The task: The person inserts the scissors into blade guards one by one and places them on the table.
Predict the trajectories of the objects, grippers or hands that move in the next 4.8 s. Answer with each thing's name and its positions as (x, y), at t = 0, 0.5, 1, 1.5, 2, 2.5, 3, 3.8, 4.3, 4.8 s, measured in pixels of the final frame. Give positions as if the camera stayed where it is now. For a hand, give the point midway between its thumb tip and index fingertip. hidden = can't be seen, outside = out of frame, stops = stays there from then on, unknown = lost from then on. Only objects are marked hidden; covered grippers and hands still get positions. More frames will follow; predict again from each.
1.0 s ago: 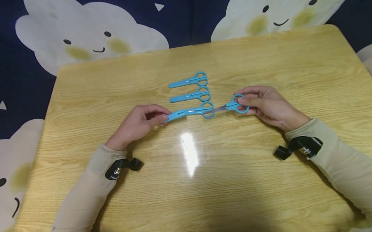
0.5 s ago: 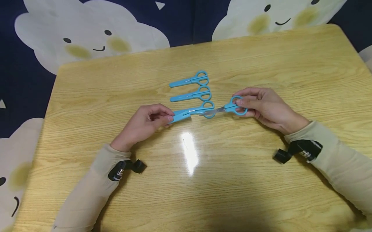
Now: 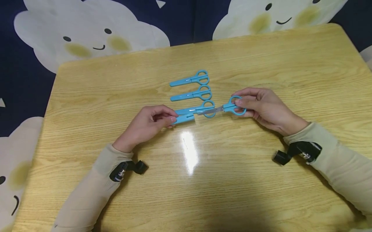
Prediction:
blue-handled scissors: (224, 108) (223, 109) (220, 114) (216, 117) (211, 120) (210, 119) (208, 119) (203, 123) (201, 126) (199, 130)
blue blade guard: (183, 119) (185, 120) (187, 122) (188, 122) (191, 123) (190, 123) (189, 123) (190, 125) (187, 128) (186, 131)
left hand: (178, 119) (180, 120) (182, 121) (183, 121) (185, 123) (187, 125) (187, 126) (189, 128) (191, 130) (190, 132)
right hand: (236, 100) (235, 102) (232, 105) (229, 109) (225, 112) (223, 112) (220, 113) (216, 116) (213, 120) (215, 130)

